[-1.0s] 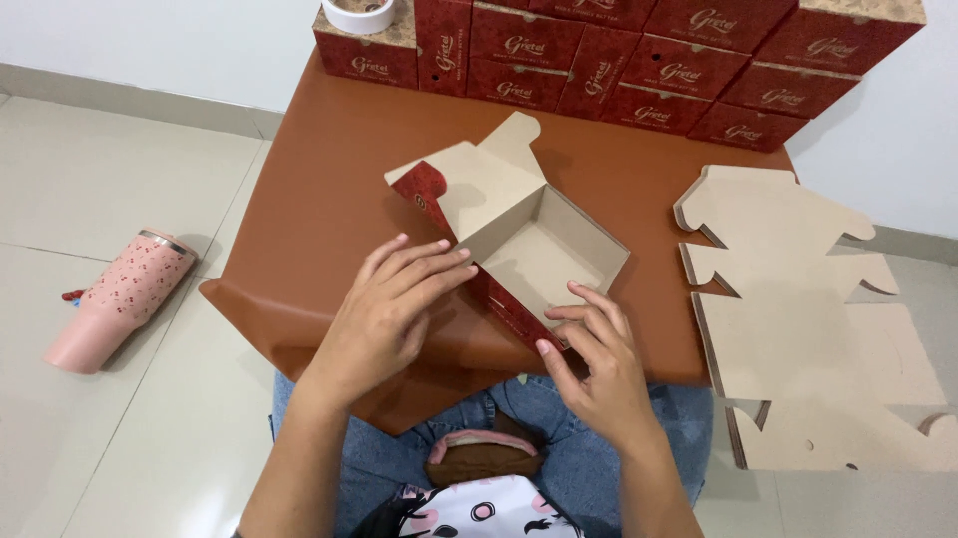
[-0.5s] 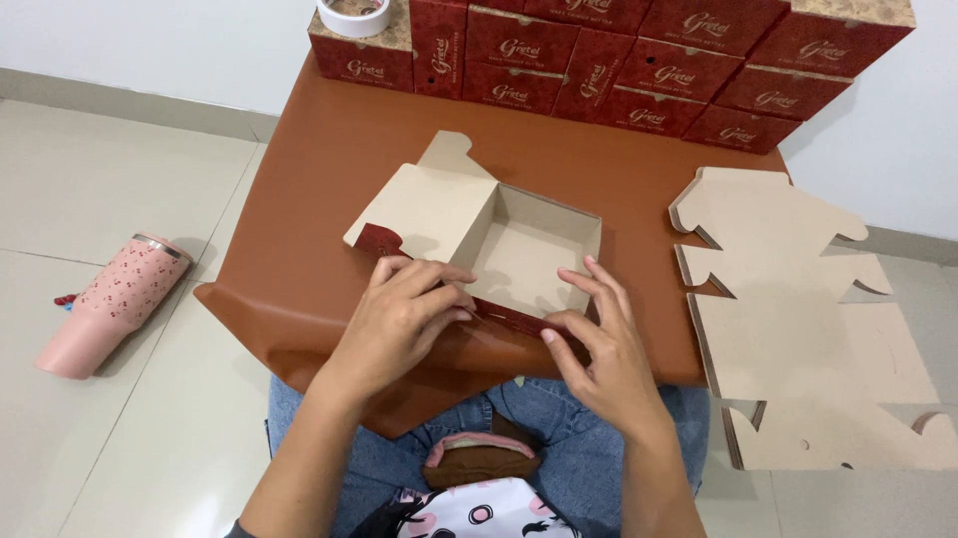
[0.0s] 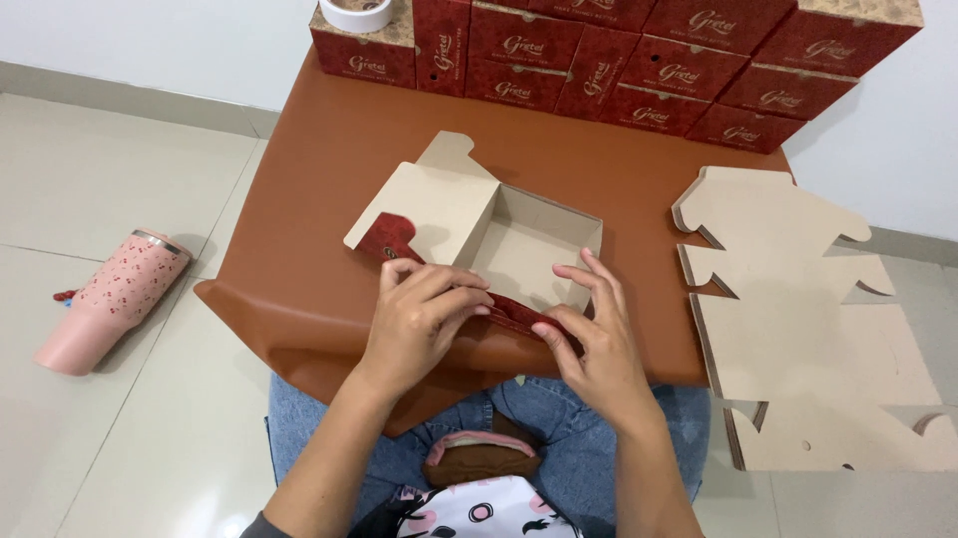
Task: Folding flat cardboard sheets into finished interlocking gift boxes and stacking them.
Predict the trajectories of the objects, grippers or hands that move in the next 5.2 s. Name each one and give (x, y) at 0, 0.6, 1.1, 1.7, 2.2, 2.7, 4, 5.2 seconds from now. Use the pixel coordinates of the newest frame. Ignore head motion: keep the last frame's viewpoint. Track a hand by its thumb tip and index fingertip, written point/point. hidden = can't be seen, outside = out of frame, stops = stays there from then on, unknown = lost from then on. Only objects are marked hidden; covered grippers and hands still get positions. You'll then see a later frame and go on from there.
red and tan cardboard gift box: (506, 251) (507, 250) (516, 259) (514, 263) (518, 229) (525, 239) (526, 288) (535, 286)
left hand: (487, 306)/(487, 305) (521, 312)/(523, 302) (457, 309)/(486, 289) (453, 309)/(447, 242) (434, 99)/(434, 109) (476, 175)/(464, 132) (481, 341)/(488, 254) (480, 333)/(484, 284)
right hand: (532, 324)/(541, 326) (531, 325)/(540, 325) (585, 306)/(588, 263) (576, 329)/(583, 277) (639, 127)/(608, 139) (606, 186)/(608, 153) (577, 331)/(585, 259) (586, 353)/(601, 304)

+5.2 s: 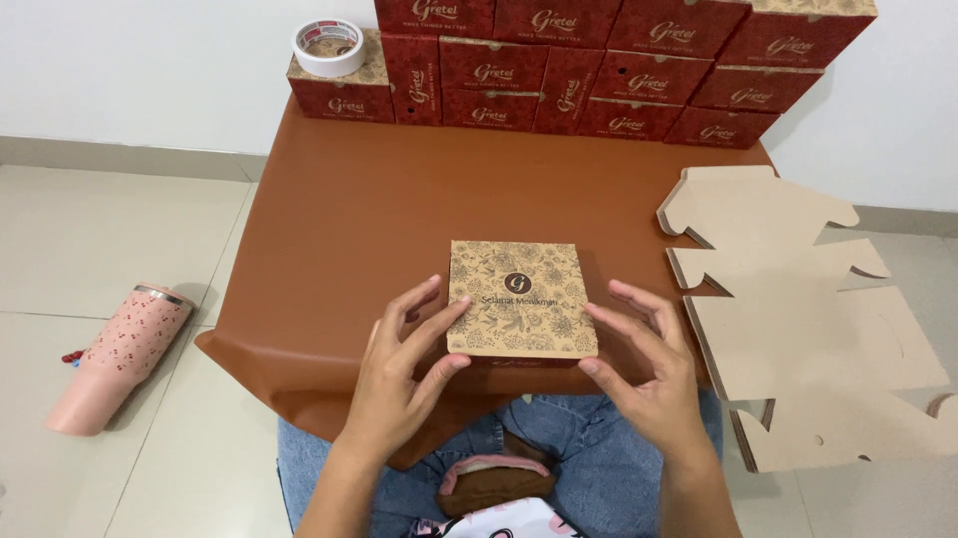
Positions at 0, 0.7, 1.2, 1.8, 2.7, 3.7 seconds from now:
red and tan cardboard gift box: (519, 303) (518, 281) (520, 280) (519, 281) (561, 117) outside
left hand: (469, 355)/(468, 306) (469, 325)/(470, 265) (473, 321)/(479, 277) (474, 324)/(481, 282) (475, 178)/(472, 124) outside
right hand: (577, 365)/(587, 314) (565, 331)/(570, 283) (569, 331)/(567, 296) (564, 334)/(556, 297) (609, 201)/(622, 129) outside

